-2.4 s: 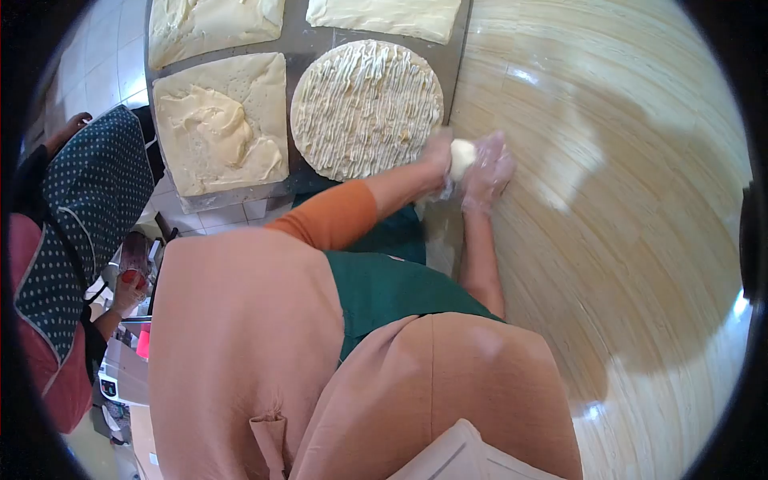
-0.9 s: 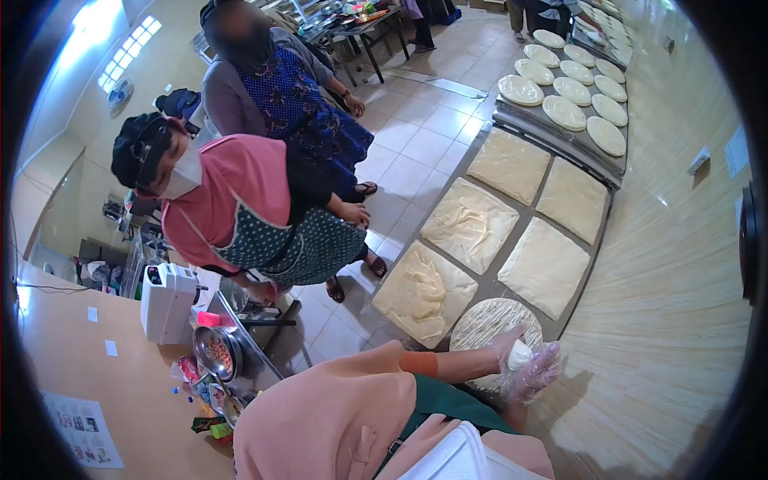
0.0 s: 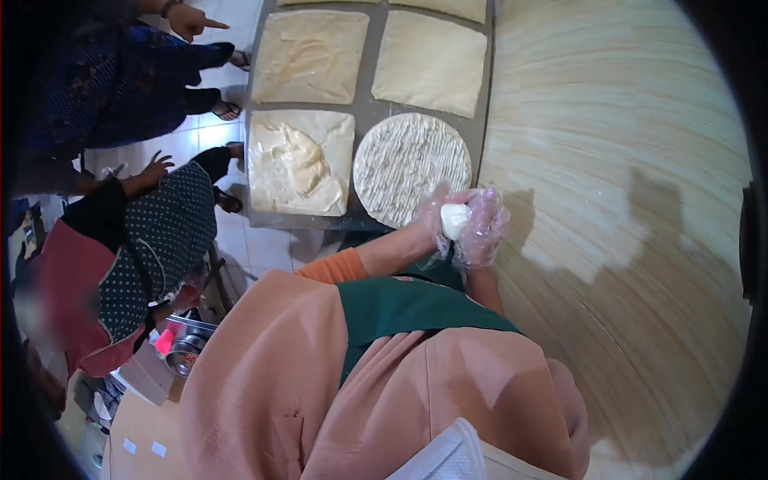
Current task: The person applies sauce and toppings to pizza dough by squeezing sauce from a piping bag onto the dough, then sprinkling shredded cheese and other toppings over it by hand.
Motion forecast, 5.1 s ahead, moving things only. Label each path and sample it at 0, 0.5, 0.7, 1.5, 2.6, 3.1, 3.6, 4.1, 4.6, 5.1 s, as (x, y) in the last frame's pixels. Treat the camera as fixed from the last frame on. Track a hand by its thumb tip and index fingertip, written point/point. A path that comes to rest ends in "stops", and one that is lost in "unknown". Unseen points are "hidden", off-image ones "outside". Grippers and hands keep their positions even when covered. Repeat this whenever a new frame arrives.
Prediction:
piping bag of white sauce: (454, 221) (436, 211) (422, 223) (432, 203) (362, 232) (239, 372) (168, 414) (177, 419) (246, 426) (248, 429)
left hand: (447, 183)/(468, 193) (429, 188)/(442, 193) (415, 195)/(430, 200) (425, 181)/(438, 185) (349, 188)/(363, 199) (232, 347)/(230, 341) (192, 392)/(180, 369) (224, 374)/(223, 359) (254, 396)/(257, 400) (263, 433)/(266, 432)
right hand: (491, 188)/(458, 204) (447, 181)/(449, 181) (442, 188)/(430, 204) (447, 170)/(434, 187) (324, 218)/(341, 207) (203, 395)/(213, 391) (157, 418)/(160, 411) (170, 424)/(174, 420) (242, 432)/(245, 425) (245, 436)/(249, 429)

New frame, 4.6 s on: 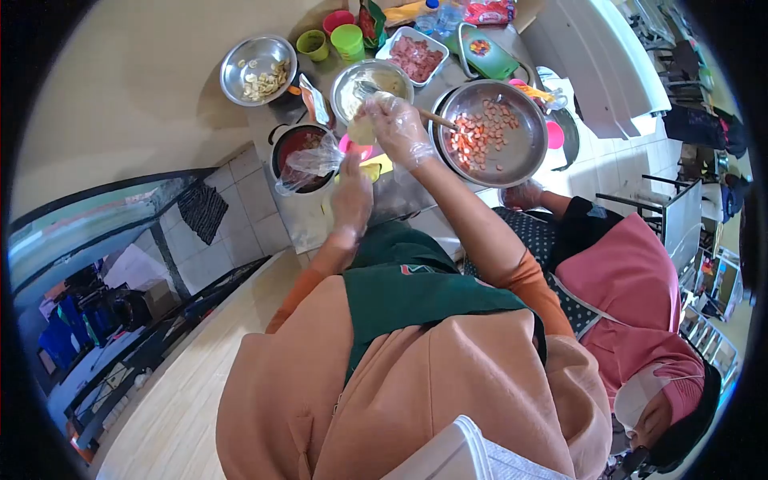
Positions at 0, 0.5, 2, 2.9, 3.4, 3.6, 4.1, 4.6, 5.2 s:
left hand: (365, 173)/(359, 160) (317, 149)/(311, 146) (634, 339)/(657, 323) (490, 459)/(491, 460) (548, 453)/(547, 450) (566, 448)/(564, 445) (607, 408)/(605, 406) (637, 340)/(635, 337) (613, 287)/(607, 286)
right hand: (370, 102)/(367, 117) (361, 92)/(356, 109) (495, 414)/(498, 413) (491, 475)/(506, 463) (507, 453)/(506, 440) (506, 442)/(504, 432) (579, 430)/(578, 426) (604, 377)/(602, 379) (668, 318)/(665, 313)

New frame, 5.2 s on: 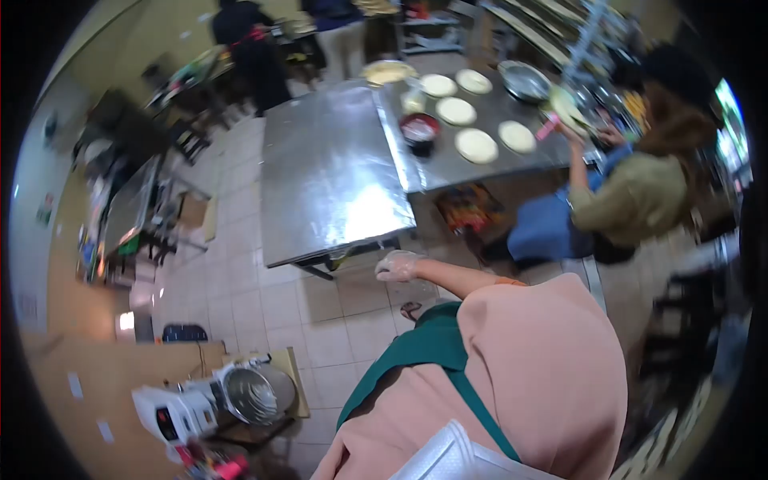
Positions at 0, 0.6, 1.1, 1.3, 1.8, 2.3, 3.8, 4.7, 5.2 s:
red and black bowl of shredded cheese: (627, 183) (627, 183) (627, 183) (627, 183) (620, 180) (633, 181) (606, 464) outside outside
left hand: (356, 385)/(361, 387) (462, 318)/(456, 319) (646, 266)/(639, 264) (630, 209)/(624, 213) (618, 188)/(613, 189) (634, 193)/(626, 190) (601, 475)/(586, 468) outside outside
right hand: (383, 278)/(383, 274) (580, 381)/(578, 382) (603, 378)/(596, 381) (626, 354)/(619, 357) (665, 302)/(663, 307) (677, 217)/(672, 218) (576, 368)/(566, 366) outside outside

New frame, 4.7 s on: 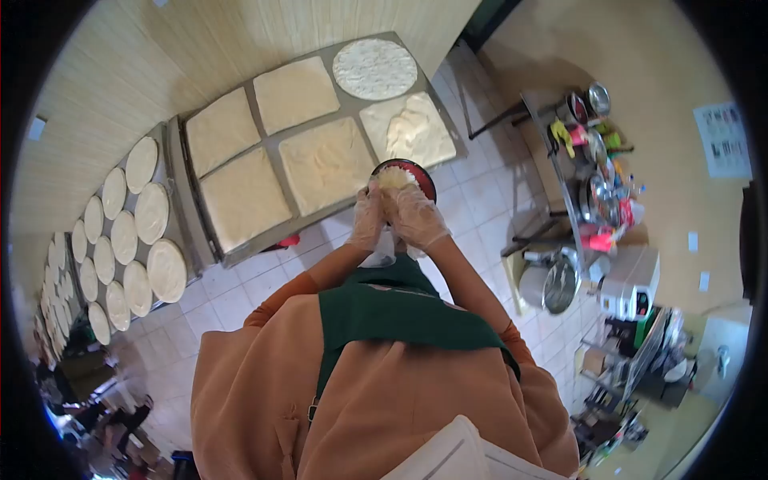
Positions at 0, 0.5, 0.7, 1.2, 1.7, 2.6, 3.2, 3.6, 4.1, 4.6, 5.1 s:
red and black bowl of shredded cheese: (402, 187) (410, 93) (399, 77) (366, 83) (353, 72) (338, 88) (355, 70) (343, 84) (339, 95) (347, 102) (354, 94)
left hand: (371, 184)/(376, 186) (387, 99)/(387, 110) (378, 84)/(378, 97) (347, 93)/(350, 102) (334, 84)/(341, 94) (320, 103)/(330, 110) (342, 80)/(340, 93) (322, 96)/(329, 106) (320, 109)/(325, 120) (327, 116)/(333, 124) (332, 105)/(339, 112)
right hand: (387, 208)/(398, 189) (407, 99)/(404, 97) (408, 64)/(405, 67) (405, 50)/(405, 52) (373, 35)/(372, 38) (340, 63)/(344, 65) (369, 57)/(367, 58) (377, 44)/(379, 42) (347, 66)/(346, 68) (361, 85)/(361, 85) (398, 80)/(396, 81)

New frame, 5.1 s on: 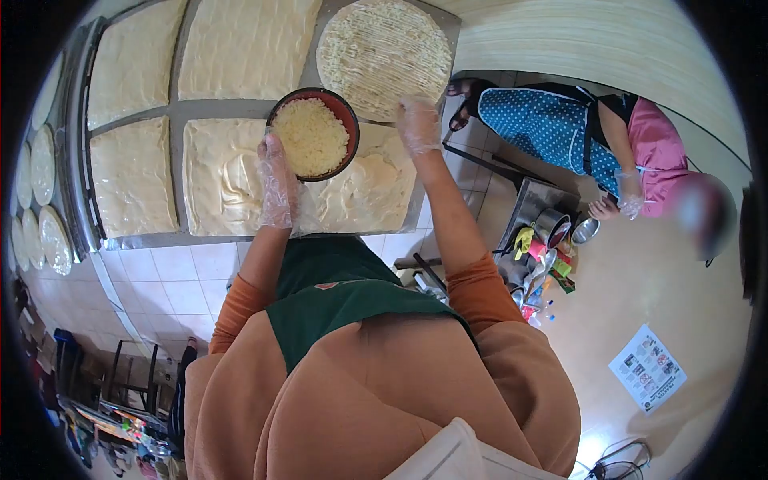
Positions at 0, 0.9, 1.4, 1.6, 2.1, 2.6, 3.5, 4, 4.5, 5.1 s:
red and black bowl of shredded cheese: (312, 134) (355, 108) (323, 117) (320, 115) (302, 115) (303, 112) (356, 107) (326, 103) (311, 99) (298, 94)
left hand: (266, 136)/(281, 127) (325, 96)/(313, 101) (280, 111)/(287, 113) (274, 111)/(284, 111) (254, 117)/(266, 109) (255, 110)/(270, 103) (324, 93)/(316, 99) (281, 97)/(290, 92) (263, 100)/(274, 92) (253, 95)/(268, 89)
right hand: (403, 109)/(401, 106) (389, 78)/(389, 67) (404, 23)/(407, 24) (399, 30)/(401, 27) (368, 54)/(372, 55) (375, 82)/(377, 83) (389, 94)/(391, 88) (412, 73)/(411, 69) (420, 69)/(417, 68) (372, 26)/(379, 25)

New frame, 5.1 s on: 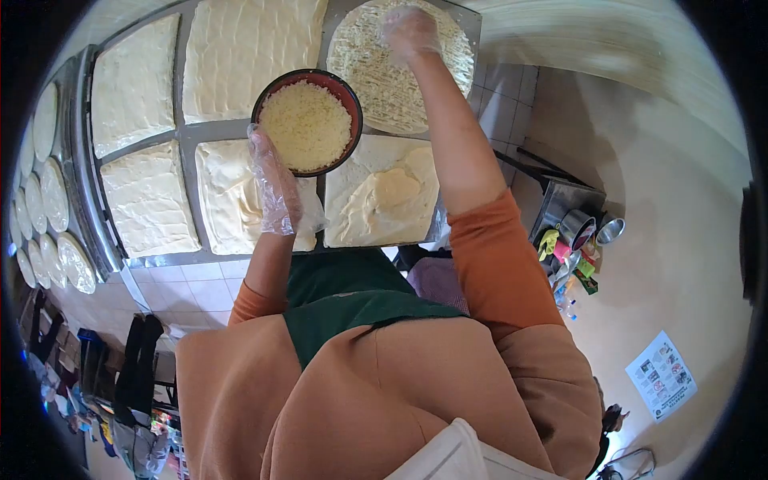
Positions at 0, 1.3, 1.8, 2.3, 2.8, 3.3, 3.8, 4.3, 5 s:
red and black bowl of shredded cheese: (306, 122) (364, 120) (361, 132) (337, 122) (332, 124) (328, 126) (321, 128) (302, 131) (321, 121)
left hand: (256, 133)/(274, 116) (327, 120)/(326, 124) (324, 125)/(322, 128) (289, 126)/(301, 117) (281, 130)/(293, 118) (274, 132)/(289, 116) (267, 137)/(282, 118) (249, 148)/(264, 129) (282, 126)/(285, 127)
right hand: (383, 30)/(390, 28) (347, 154)/(349, 133) (420, 119)/(419, 112) (438, 113)/(439, 111) (461, 90)/(460, 97) (467, 79)/(470, 85) (468, 35)/(469, 40) (426, 2)/(428, 4) (328, 88)/(333, 83)

